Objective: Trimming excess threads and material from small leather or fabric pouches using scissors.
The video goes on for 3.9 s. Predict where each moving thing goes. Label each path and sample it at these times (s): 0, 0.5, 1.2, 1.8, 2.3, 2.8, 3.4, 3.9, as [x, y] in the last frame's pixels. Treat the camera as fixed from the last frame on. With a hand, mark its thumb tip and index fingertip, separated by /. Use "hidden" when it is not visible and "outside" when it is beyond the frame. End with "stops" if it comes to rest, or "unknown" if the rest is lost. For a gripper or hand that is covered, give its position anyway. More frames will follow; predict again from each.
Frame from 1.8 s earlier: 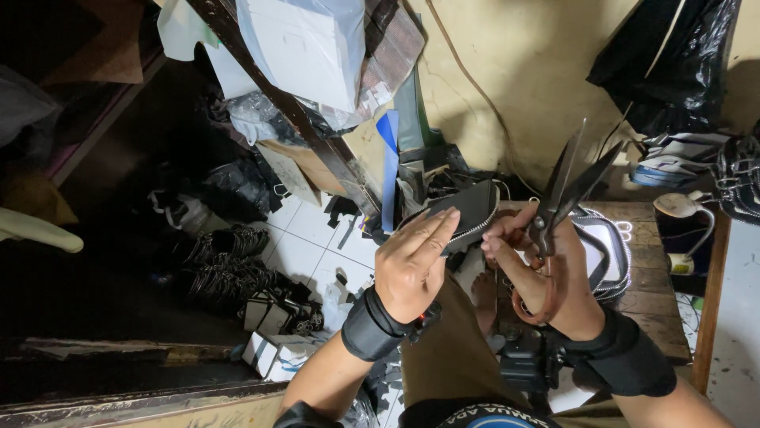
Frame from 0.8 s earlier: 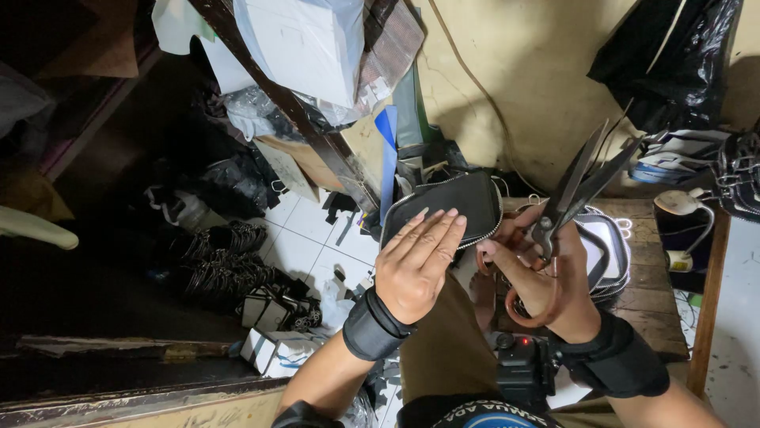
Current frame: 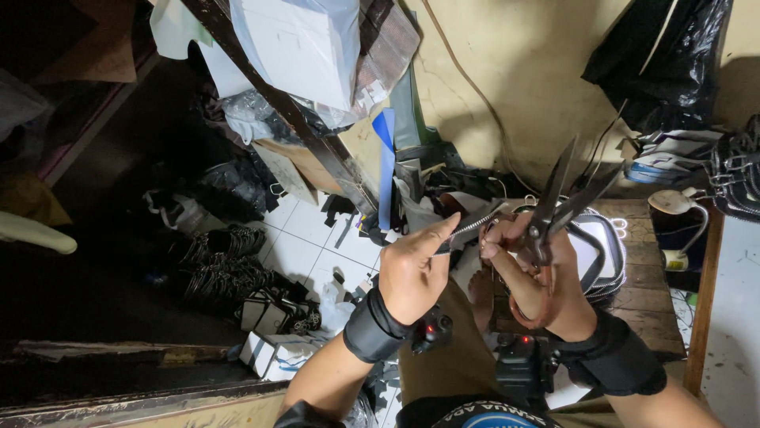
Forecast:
large scissors with brown handles: [538, 233] [558, 234] [552, 230] [539, 229] [537, 232] [539, 235] [608, 239] [735, 287]
black zippered pouch panel with white lining: [461, 228] [446, 221] [438, 216] [433, 214] [435, 214] [437, 216] [491, 229] [637, 292]
left hand: [442, 234]/[460, 214] [434, 229]/[445, 210] [429, 243]/[458, 221] [444, 250]/[457, 228] [440, 248]/[454, 220] [444, 250]/[461, 224] [454, 240]/[472, 220] [550, 276]/[550, 238]
right hand: [486, 248]/[502, 231] [513, 252]/[526, 238] [497, 252]/[521, 236] [483, 249]/[513, 230] [479, 251]/[501, 231] [485, 251]/[509, 229] [537, 246]/[568, 231] [703, 295]/[722, 263]

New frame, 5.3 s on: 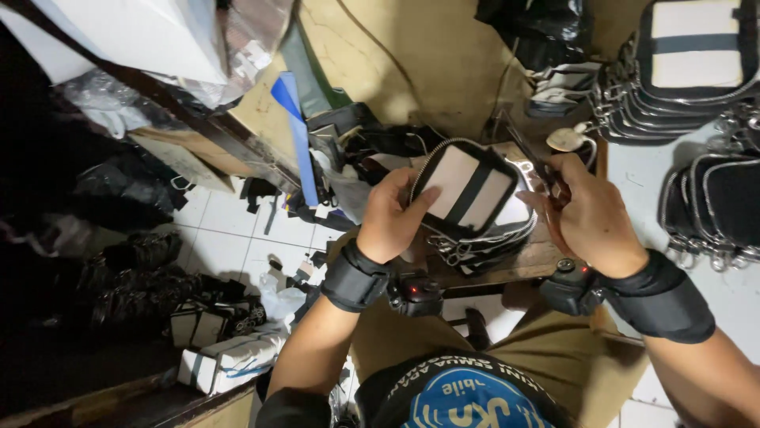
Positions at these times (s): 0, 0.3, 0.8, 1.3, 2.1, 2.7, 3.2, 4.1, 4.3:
large scissors with brown handles: [551, 184] [532, 188] [514, 190] [524, 164] [435, 250] [452, 249] [449, 267] stops
black zippered pouch panel with white lining: [464, 189] [423, 172] [431, 197] [404, 225] [357, 247] [315, 214] [294, 216] [287, 219] [285, 220]
left hand: [435, 189]/[433, 181] [389, 169]/[389, 163] [394, 187]/[402, 172] [391, 217]/[390, 196] [367, 230]/[369, 223] [316, 204]/[304, 185] [298, 205]/[287, 182] [294, 214]/[286, 195] [296, 215]/[288, 198]
right hand: [525, 196]/[537, 159] [511, 195]/[526, 152] [522, 210]/[497, 184] [481, 187]/[501, 170] [444, 279]/[432, 281] [460, 279]/[445, 276] [463, 291]/[449, 289] [459, 289]/[445, 292] [457, 290]/[444, 293]

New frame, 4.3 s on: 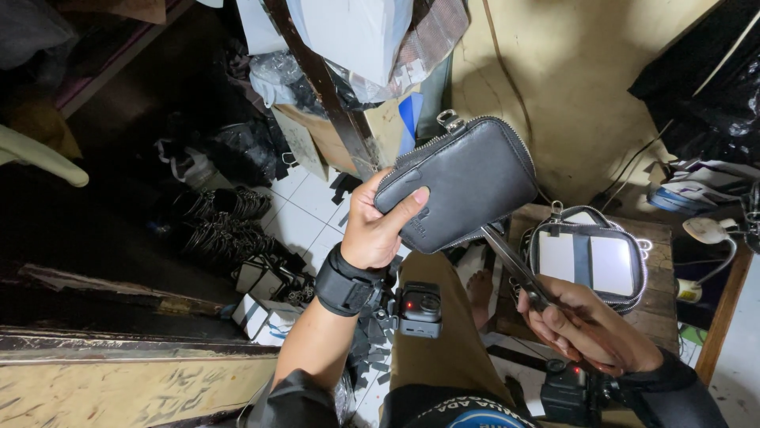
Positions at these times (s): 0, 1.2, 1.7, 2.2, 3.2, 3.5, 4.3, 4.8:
large scissors with brown handles: [532, 289] [531, 286] [613, 226] [609, 233] outside outside outside [672, 287]
black zippered pouch panel with white lining: [457, 184] [459, 187] [506, 245] [499, 258] [701, 248] outside hidden hidden
black zippered pouch panel with white lining: [584, 262] [584, 262] [584, 262] [584, 262] [584, 262] [584, 262] [587, 256] [598, 251]
left hand: [425, 193]/[421, 177] [426, 191]/[420, 167] [500, 293]/[523, 285] [474, 230]/[475, 205] [492, 230]/[497, 217] [514, 244]/[507, 226] [537, 243]/[524, 220] [543, 229]/[540, 225]
right hand: [544, 311]/[519, 314] [522, 303]/[515, 301] [580, 248]/[579, 219] [556, 251]/[573, 226] [756, 266]/outside outside outside [658, 299]/[670, 266]

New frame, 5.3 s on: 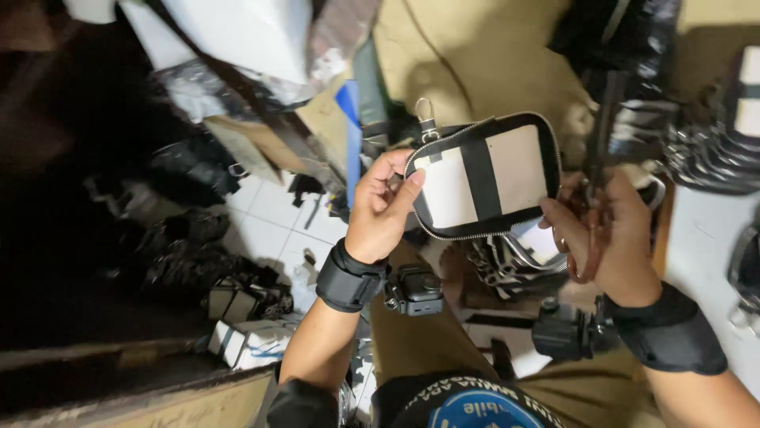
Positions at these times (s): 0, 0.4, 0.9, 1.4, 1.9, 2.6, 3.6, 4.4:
large scissors with brown handles: [594, 190] [550, 178] [541, 169] [524, 183] [489, 239] [463, 260] [494, 237] [550, 227]
black zippered pouch panel with white lining: [483, 177] [430, 177] [431, 184] [423, 232] [412, 230] [425, 230] [447, 213] [454, 251]
left hand: [419, 174]/[420, 158] [366, 181]/[363, 165] [418, 233]/[425, 207] [396, 215]/[402, 215] [391, 201]/[398, 195] [397, 205]/[403, 201] [420, 186]/[424, 176] [413, 225]/[422, 230]
right hand: [548, 205]/[569, 188] [503, 198]/[529, 185] [501, 191]/[520, 175] [492, 207]/[507, 186] [499, 265]/[481, 273] [476, 281]/[452, 286] [467, 288]/[498, 234] [514, 254]/[519, 239]

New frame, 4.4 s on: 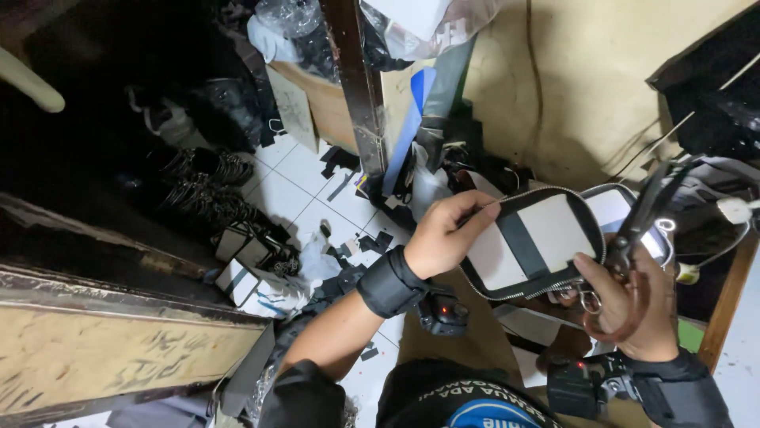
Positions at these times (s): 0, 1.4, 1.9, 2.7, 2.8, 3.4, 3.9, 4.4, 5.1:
large scissors with brown handles: [623, 246] [494, 278] [495, 275] [517, 267] [562, 259] outside outside [721, 294] [665, 243]
black zippered pouch panel with white lining: [526, 244] [468, 241] [465, 244] [481, 236] [495, 232] [757, 303] hidden hidden hidden
black zippered pouch panel with white lining: [617, 222] [617, 222] [617, 222] [617, 222] [617, 222] [617, 222] [582, 238] [583, 241] [583, 220]
left hand: [494, 208]/[498, 216] [426, 200]/[420, 220] [429, 203]/[419, 226] [445, 191]/[426, 216] [459, 189]/[440, 212] [589, 221]/[577, 214] [535, 232]/[532, 197] [537, 212]/[532, 208] [536, 210]/[530, 212]
right hand: [579, 263]/[584, 251] [493, 305]/[485, 301] [504, 298]/[486, 303] [507, 288]/[503, 284] [542, 274]/[543, 267] outside outside [711, 317]/[731, 293] [628, 240]/[662, 225]

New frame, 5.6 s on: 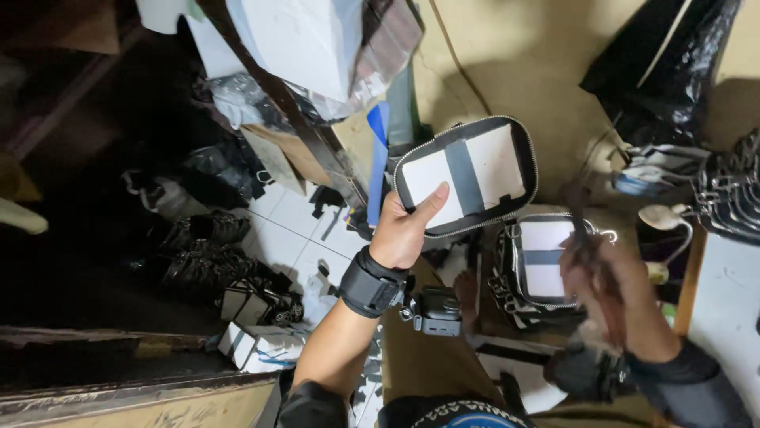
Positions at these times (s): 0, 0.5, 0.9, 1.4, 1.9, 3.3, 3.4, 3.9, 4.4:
large scissors with brown handles: [587, 252] [541, 265] [544, 256] [541, 256] [533, 254] [540, 259] stops
black zippered pouch panel with white lining: [464, 176] [488, 191] [511, 210] [512, 220] [513, 214] [508, 212] [511, 213] [512, 216] [520, 216]
left hand: [443, 191]/[447, 172] [458, 204]/[461, 181] [477, 220]/[482, 202] [481, 229]/[486, 213] [478, 226]/[484, 217] [479, 226]/[477, 201] [481, 227]/[479, 201] [482, 227]/[477, 202] [486, 224]/[472, 179]
right hand: [578, 257]/[560, 254] [549, 293]/[518, 292] [547, 278]/[518, 279] [532, 272]/[514, 272] [525, 281]/[510, 275] [517, 277]/[532, 249] [523, 273]/[538, 257] [527, 277]/[533, 277] [530, 271]/[532, 277]

